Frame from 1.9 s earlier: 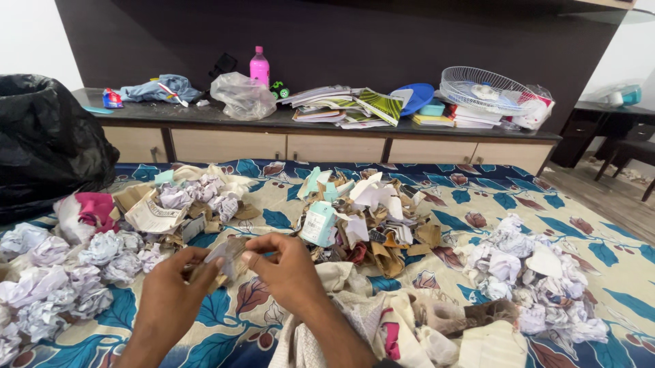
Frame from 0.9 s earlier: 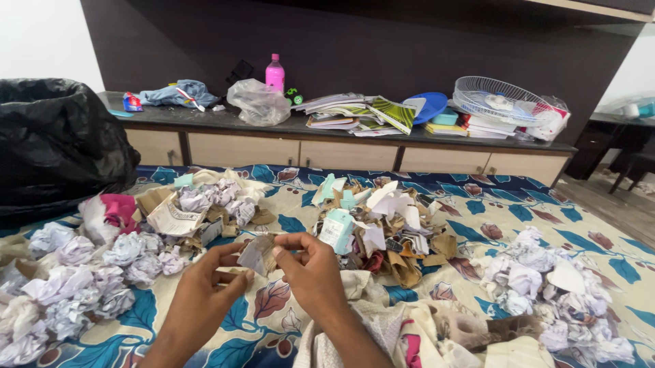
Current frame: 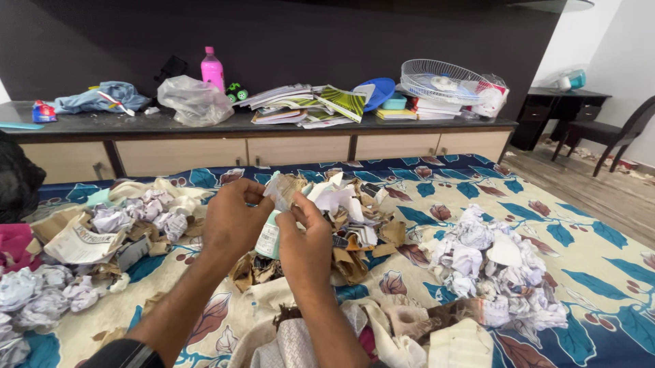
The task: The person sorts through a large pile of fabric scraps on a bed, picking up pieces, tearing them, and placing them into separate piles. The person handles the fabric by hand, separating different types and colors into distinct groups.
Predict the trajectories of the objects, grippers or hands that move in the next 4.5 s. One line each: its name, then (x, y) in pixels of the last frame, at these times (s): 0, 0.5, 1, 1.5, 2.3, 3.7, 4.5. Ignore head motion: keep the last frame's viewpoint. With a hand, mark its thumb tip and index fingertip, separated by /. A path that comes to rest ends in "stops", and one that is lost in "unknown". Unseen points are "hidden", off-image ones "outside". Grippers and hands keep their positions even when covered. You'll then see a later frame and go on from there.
grey and brown cardboard scrap: (285, 191) (300, 202) (290, 204) hidden hidden hidden hidden
folded brown cardboard scrap: (154, 304) (154, 304) (154, 304) (154, 304) (152, 315) (161, 307) (179, 305)
left hand: (272, 201)/(263, 196) (289, 207)/(281, 199) (277, 210)/(265, 203) (144, 281)/(143, 262) (157, 326)/(149, 293) (166, 312)/(173, 300) (172, 329)/(183, 293)
right hand: (283, 216)/(296, 197) (291, 217)/(311, 196) (283, 224)/(297, 200) (215, 265)/(212, 241) (166, 330)/(167, 300) (185, 298)/(181, 296) (194, 287)/(192, 277)

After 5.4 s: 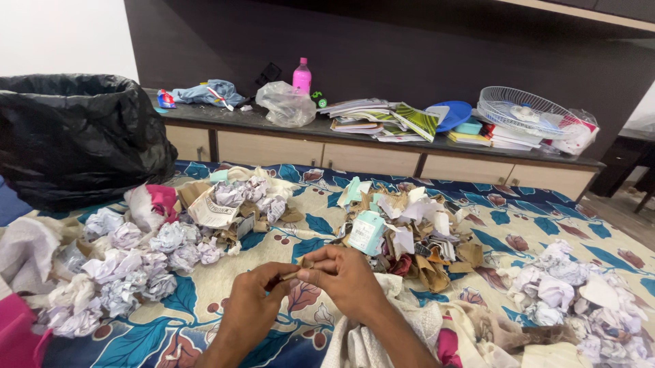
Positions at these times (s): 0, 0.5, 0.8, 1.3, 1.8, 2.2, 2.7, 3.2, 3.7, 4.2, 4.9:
folded brown cardboard scrap: (294, 273) (293, 263) (325, 231) (345, 210) (337, 223) hidden hidden hidden hidden hidden hidden
cream fabric scrap: (391, 287) (391, 287) (391, 287) (391, 287) (391, 287) (391, 287) (372, 291) (374, 308) (378, 292) stops
left hand: (293, 282)/(295, 270) (299, 275)/(298, 246) (323, 235)/(323, 227) (340, 216)/(338, 207) (344, 228)/(340, 223) (334, 241)/(327, 234) (366, 303)/(360, 285) (361, 327)/(366, 325) (374, 289)/(336, 221) (368, 270)/(347, 219) (351, 264)/(331, 218)
right hand: (301, 275)/(304, 262) (310, 266)/(310, 256) (332, 245)/(340, 221) (353, 245)/(357, 214) (360, 243)/(361, 220) (388, 227)/(381, 224) (384, 297)/(387, 282) (394, 310)/(396, 309) (398, 283)/(433, 229) (390, 266)/(419, 223) (403, 253)/(405, 232)

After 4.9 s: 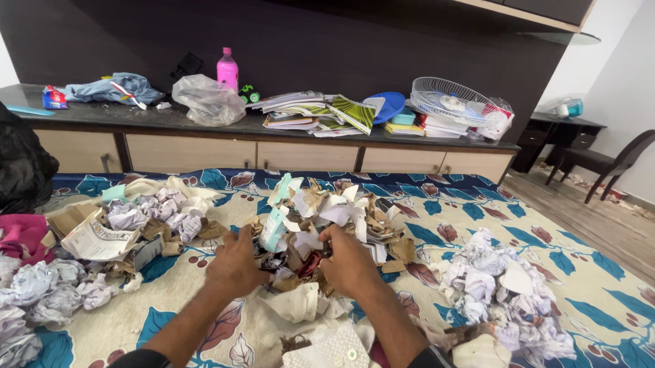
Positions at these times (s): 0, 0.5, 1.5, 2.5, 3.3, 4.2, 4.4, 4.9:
white rectangular paper piece: hidden (298, 285) (320, 255) (313, 261) stops
cream fabric scrap: (297, 304) (297, 304) (297, 304) (304, 310) outside outside outside outside
left hand: (271, 280)/(247, 229) (301, 319)/(280, 282) (317, 280)/(312, 255) (294, 314)/(298, 304) outside outside/(278, 364) outside outside
right hand: (324, 263)/(327, 239) (322, 308)/(332, 295) (341, 273)/(334, 257) (324, 314)/(319, 293) outside outside outside outside

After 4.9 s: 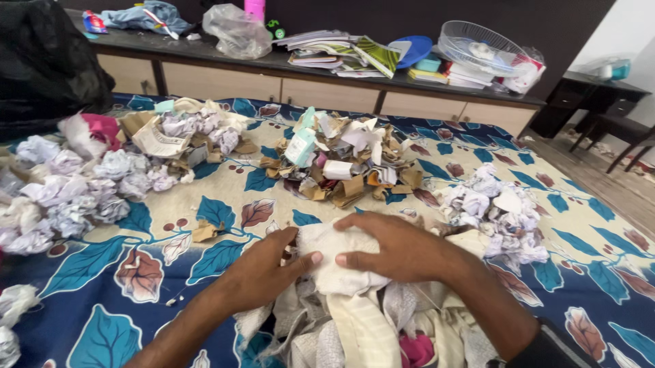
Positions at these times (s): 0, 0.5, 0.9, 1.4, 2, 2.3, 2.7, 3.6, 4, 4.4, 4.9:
cream fabric scrap: (338, 258) (359, 239) stops
small torn brown cardboard scrap: (208, 230) (208, 230) (201, 228) (202, 224) (237, 185) (288, 150) (333, 142) hidden hidden hidden hidden
left hand: (318, 258)/(298, 244) (201, 221)/(209, 206) (196, 232)/(195, 212) (200, 229)/(196, 221) (234, 196)/(236, 181) (286, 154)/(287, 147) (326, 142)/(327, 136) (292, 155)/(291, 147) (192, 185)/(187, 177) (115, 211)/(104, 200) (80, 225)/(58, 200)
right hand: (342, 260)/(339, 227) (241, 233)/(240, 204) (204, 243)/(202, 214) (205, 227)/(204, 220) (245, 181)/(245, 172) (309, 145)/(305, 137) (344, 149)/(344, 136) (311, 155)/(305, 148) (255, 197)/(248, 193) (195, 215)/(193, 212) (113, 232)/(108, 210)

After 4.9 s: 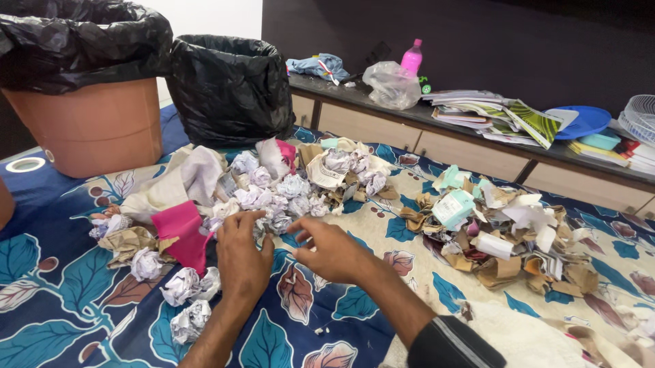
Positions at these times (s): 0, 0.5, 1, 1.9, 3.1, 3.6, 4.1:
crumpled white paper ball: (276, 222) (276, 222) (272, 225) (312, 231) (314, 239) (317, 241) (307, 239)
crumpled bluish-white paper ball: hidden hidden hidden (285, 227) (273, 233) (267, 235) (268, 234)
left hand: (269, 237)/(262, 214) (269, 239)/(254, 210) (271, 239)/(253, 214) (297, 248)/(285, 220) (285, 241)/(275, 216) (279, 236)/(276, 224) (279, 230)/(274, 220)
right hand: (295, 253)/(292, 231) (276, 250)/(276, 212) (284, 255)/(289, 215) (311, 227)/(309, 217) (302, 230)/(306, 231) (303, 238)/(304, 231) (303, 220)/(301, 223)

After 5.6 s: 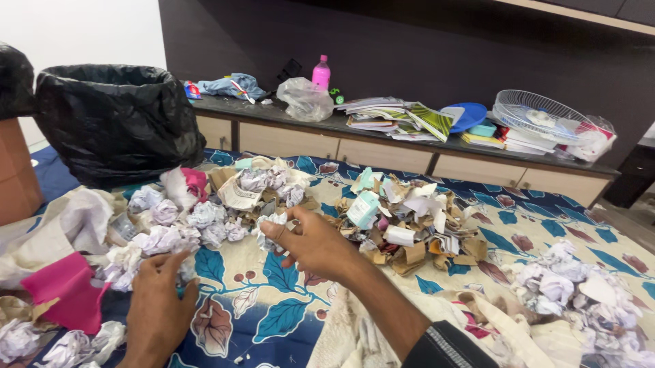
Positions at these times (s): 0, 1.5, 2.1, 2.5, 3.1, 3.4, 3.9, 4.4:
crumpled white paper ball: (273, 230) (503, 227) (610, 249) (622, 257) (624, 262) (628, 268) (627, 267) (633, 264)
left hand: (197, 283)/(185, 250) (493, 237)/(480, 216) (602, 265)/(593, 238) (608, 277)/(607, 254) (603, 284)/(599, 256) (611, 286)/(607, 248) (603, 284)/(600, 246) (603, 273)/(597, 232)
right hand: (264, 226)/(284, 222) (507, 241)/(503, 219) (611, 263)/(623, 250) (619, 275)/(635, 262) (628, 277)/(641, 253) (633, 282)/(642, 256) (643, 288)/(649, 256) (654, 274)/outside

